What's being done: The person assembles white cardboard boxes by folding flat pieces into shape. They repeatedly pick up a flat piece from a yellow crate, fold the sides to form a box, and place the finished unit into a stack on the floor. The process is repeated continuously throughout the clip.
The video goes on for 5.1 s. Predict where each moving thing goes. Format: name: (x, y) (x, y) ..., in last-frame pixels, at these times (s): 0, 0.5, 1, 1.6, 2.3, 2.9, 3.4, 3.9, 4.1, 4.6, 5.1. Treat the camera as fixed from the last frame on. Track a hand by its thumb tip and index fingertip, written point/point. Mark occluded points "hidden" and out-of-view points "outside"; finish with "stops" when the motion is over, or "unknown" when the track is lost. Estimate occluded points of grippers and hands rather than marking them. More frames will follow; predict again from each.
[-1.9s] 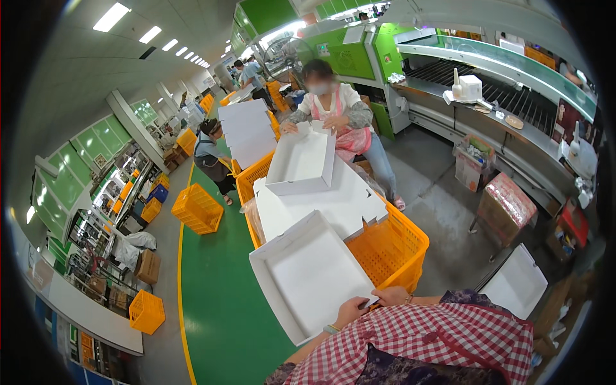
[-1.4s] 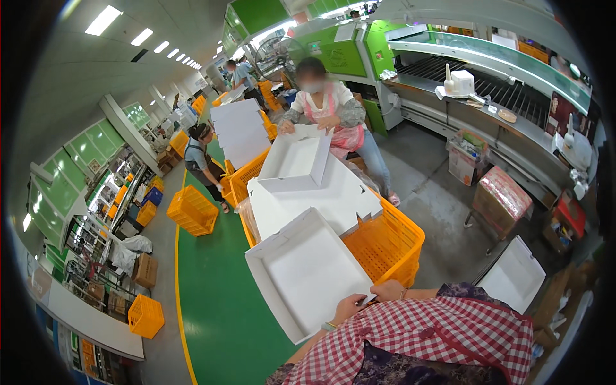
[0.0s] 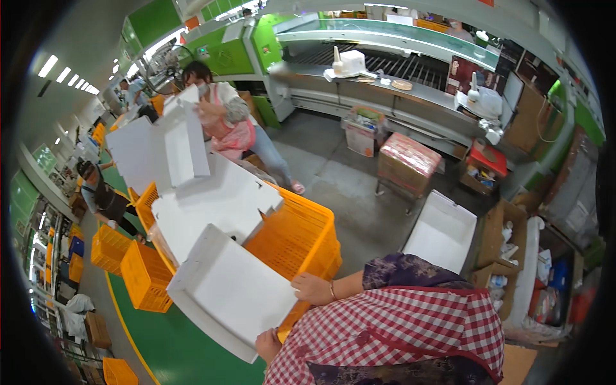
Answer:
white cardboard box: (234, 293) (232, 293) (233, 289) (237, 288) (338, 244) (411, 234) (419, 243) (418, 252) (418, 252) (414, 250) (414, 240)
left hand: (276, 331)/(273, 332) (277, 335)/(272, 335) (265, 352)/(261, 352) (264, 355)/(261, 355) (302, 316)/(306, 311) (352, 258)/(354, 254) (315, 286)/(320, 274) (327, 292)/(329, 285) (341, 276)/(342, 271) (330, 295)/(330, 291) (225, 267)/(224, 266)
right hand: (302, 299)/(303, 296) (296, 310)/(299, 305) (298, 304)/(301, 300) (305, 302)/(306, 301) (380, 306)/(379, 303) (409, 295)/(411, 297) (407, 300)/(407, 298) (408, 305)/(409, 304) (403, 306)/(407, 303) (394, 302)/(402, 300) (357, 265)/(361, 262)

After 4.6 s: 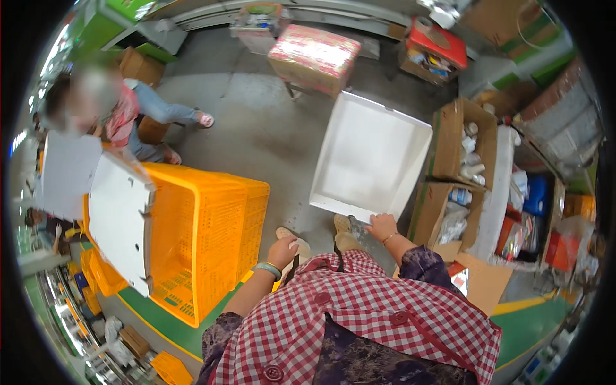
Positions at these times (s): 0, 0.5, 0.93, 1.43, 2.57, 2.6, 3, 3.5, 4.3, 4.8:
white cardboard box blank with round hole: (120, 219) (120, 219) (120, 219) (101, 228) (87, 244) (86, 242) (61, 284) (66, 319) (113, 372) (131, 369)
left hand: (298, 245)/(296, 239) (185, 266)/(184, 262) (148, 292)/(151, 289) (151, 287)/(152, 288) (130, 297)/(131, 290) (127, 299)/(128, 290) (111, 338)/(107, 331) (116, 361)/(115, 361) outside/(136, 383) (132, 367)/(130, 361)
right hand: (366, 227)/(374, 222) (315, 208)/(318, 201) (159, 190)/(161, 176) (155, 197)/(156, 177) (134, 170)/(137, 170) (133, 169)/(137, 169) (124, 167)/(123, 173) (79, 168)/(72, 139) (115, 181)/(119, 174) (115, 247)/(109, 235)

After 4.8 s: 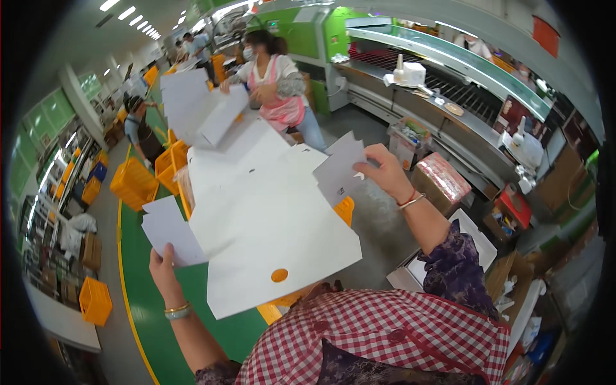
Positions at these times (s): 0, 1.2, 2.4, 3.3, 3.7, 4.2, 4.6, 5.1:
white cardboard box blank with round hole: (269, 226) (292, 269) (323, 267) (307, 240) (255, 215) (214, 198) (241, 230) (255, 238)
left hand: (169, 246)/(169, 243) (257, 270)/(249, 268) (252, 309)/(239, 282) (240, 287)/(242, 275) (141, 277)/(151, 259) (100, 266)/(95, 251) (135, 266)/(150, 261) (169, 254)/(173, 243)
right hand: (356, 167)/(356, 159) (329, 245)/(330, 236) (358, 261)/(369, 248) outside (362, 178)/(338, 144) (330, 216)/(307, 145) (319, 250)/(287, 182) (303, 211)/(291, 203)

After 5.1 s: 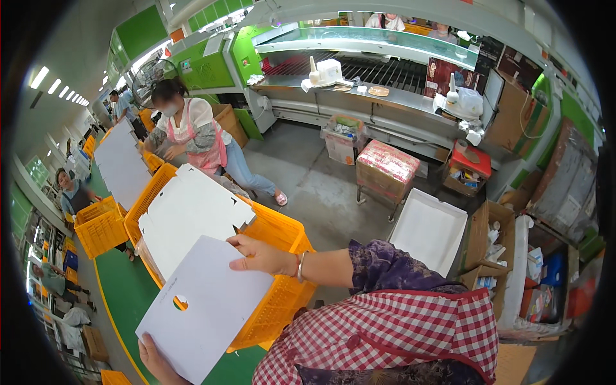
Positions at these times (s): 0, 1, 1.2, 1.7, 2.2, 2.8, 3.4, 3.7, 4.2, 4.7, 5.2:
white cardboard box blank with round hole: (206, 303) (184, 309) (159, 321) (190, 328) (234, 323) (234, 325) (230, 319) (227, 324) (226, 341) outside (195, 292)
left hand: (148, 336)/(149, 325) (198, 377)/(159, 354) outside/(149, 367) (176, 366)/(155, 359) (228, 362)/(228, 365) (221, 358)/(208, 353) (253, 355)/(249, 359) (246, 364)/(242, 368) (234, 376)/(225, 376) outside (250, 356)/(248, 357)
right hand: (233, 268)/(224, 261) (201, 257)/(204, 243) (178, 255)/(178, 247) (197, 283)/(195, 271) (272, 308)/(256, 295) (267, 304)/(258, 297) (279, 322)/(278, 317) (271, 337)/(276, 328) (277, 342)/(283, 328) (255, 369)/(256, 349) (281, 320)/(281, 317)

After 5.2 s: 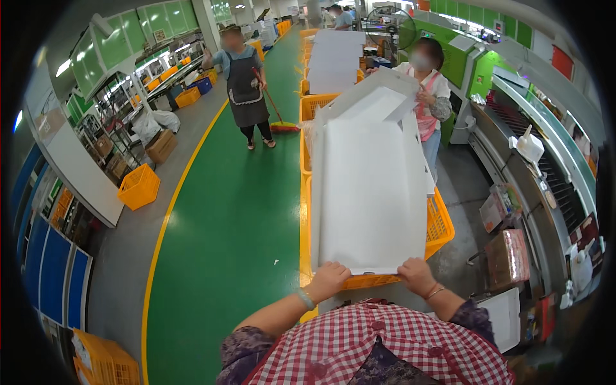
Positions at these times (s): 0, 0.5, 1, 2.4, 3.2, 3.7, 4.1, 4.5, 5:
white cardboard box blank with round hole: (369, 197) (367, 213) (365, 217) (376, 217) (373, 213) (370, 215) (373, 210) (368, 213) (379, 208)
left hand: (346, 278)/(345, 276) (357, 292)/(353, 289) (352, 287)/(351, 284) (349, 285)/(346, 285) (350, 288)/(346, 285) (346, 288)/(342, 282) (345, 292)/(339, 289) (342, 293)/(337, 292) (335, 286)/(333, 283)
right hand: (398, 276)/(402, 275) (400, 285)/(401, 279) (400, 280)/(402, 276) (410, 281)/(409, 278) (413, 280)/(411, 278) (414, 281)/(411, 280) (414, 282)/(415, 281) (413, 283)/(415, 283) (407, 280)/(409, 280)

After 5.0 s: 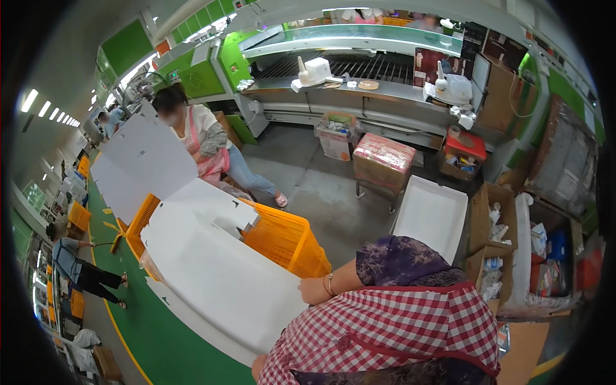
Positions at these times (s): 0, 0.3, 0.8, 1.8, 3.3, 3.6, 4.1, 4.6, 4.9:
white cardboard box blank with round hole: (229, 284) (226, 289) (223, 287) (222, 306) (173, 280) (220, 283) (268, 293) (291, 319) (292, 320)
left hand: (278, 358)/(276, 356) (275, 356)/(272, 354) (278, 356)/(273, 353) (280, 356)/(274, 352) (133, 359)/(124, 354) (162, 345)/(157, 341) (176, 350)/(172, 350) (229, 355)/(221, 350) (236, 351)/(228, 339)
right hand: (311, 301)/(312, 297) (311, 302)/(313, 299) (303, 307)/(302, 305) (302, 319)/(303, 317) (250, 184)/(232, 184) (296, 191)/(273, 197) (276, 246)/(279, 239) (297, 298)/(289, 282) (287, 295)/(276, 281)

